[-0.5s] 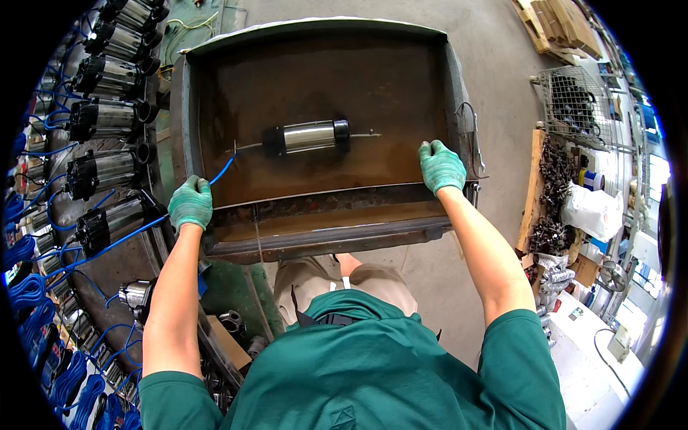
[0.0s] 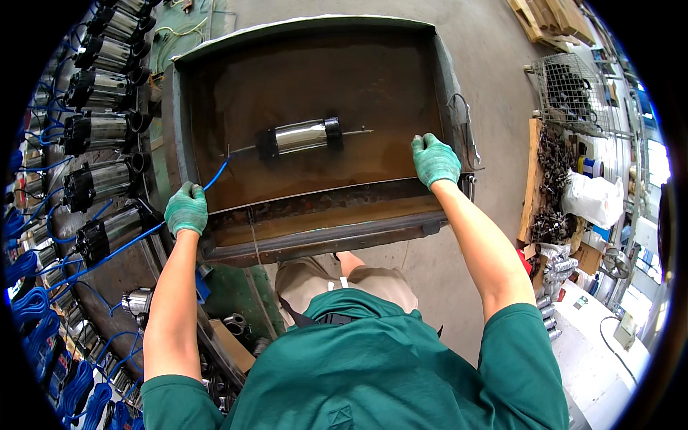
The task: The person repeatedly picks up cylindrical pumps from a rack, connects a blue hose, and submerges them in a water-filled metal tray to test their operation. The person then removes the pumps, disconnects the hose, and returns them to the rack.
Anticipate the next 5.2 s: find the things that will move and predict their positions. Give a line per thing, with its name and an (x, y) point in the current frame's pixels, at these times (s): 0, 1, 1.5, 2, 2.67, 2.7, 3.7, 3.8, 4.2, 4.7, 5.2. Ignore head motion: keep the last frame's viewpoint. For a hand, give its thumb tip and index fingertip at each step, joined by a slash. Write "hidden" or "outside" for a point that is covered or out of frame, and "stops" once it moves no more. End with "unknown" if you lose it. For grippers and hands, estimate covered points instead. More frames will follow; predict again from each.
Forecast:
steel cylindrical pump with black ends and blue cable: (300, 138) (300, 138) (300, 138) (300, 138) (310, 134) (307, 134) (293, 145) (291, 146) (288, 149) (264, 192) (282, 230)
metal T-handle rod tool: (238, 150) (238, 150) (238, 150) (238, 150) hidden hidden hidden hidden hidden hidden (203, 266)
left hand: (196, 186)/(195, 191) (197, 186)/(195, 191) (195, 187)/(193, 185) (295, 147)/(288, 142) (320, 123)/(310, 138) (319, 124)/(308, 139) (297, 149)/(285, 155) (296, 150)/(284, 154) (285, 155)/(271, 158) (292, 224)/(273, 200) (350, 251)/(318, 244)
right hand: (418, 138)/(425, 147) (418, 138)/(425, 146) (419, 138)/(426, 145) (417, 138)/(422, 147) (415, 138)/(416, 144) (415, 138)/(416, 144) (415, 137)/(417, 145) (415, 138)/(416, 145) (414, 137)/(417, 145) (348, 210)/(350, 188) (367, 226)/(366, 222)

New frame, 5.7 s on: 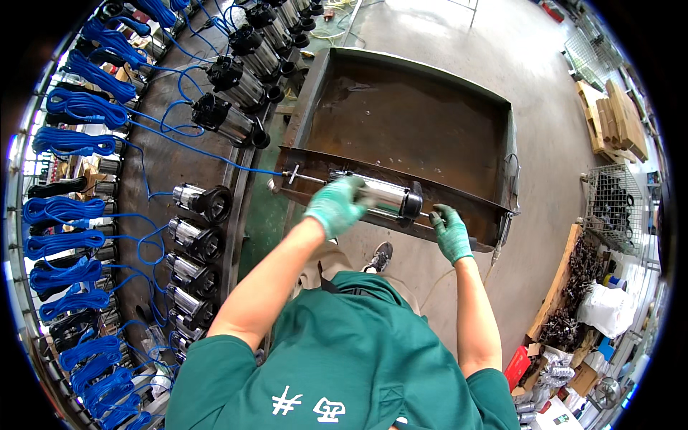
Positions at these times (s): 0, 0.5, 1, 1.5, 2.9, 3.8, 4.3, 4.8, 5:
metal T-handle rod tool: (305, 177) (310, 180) (312, 184) (309, 182) (309, 182) (290, 163) (286, 161) hidden hidden
left hand: (371, 201)/(360, 184) (295, 186)/(302, 177) (313, 174)/(309, 183) (299, 192)/(305, 178) (302, 187)/(306, 180) (282, 159)/(284, 162) (282, 179)/(278, 176) (341, 212)/(348, 169) (342, 213)/(349, 171)
right hand: (433, 213)/(436, 207) (405, 187)/(410, 180) (410, 188)/(413, 181) (410, 187)/(412, 182) (409, 187)/(412, 183) (408, 187)/(411, 183) (407, 186)/(410, 182) (446, 194)/(452, 194) (442, 205)/(438, 229)

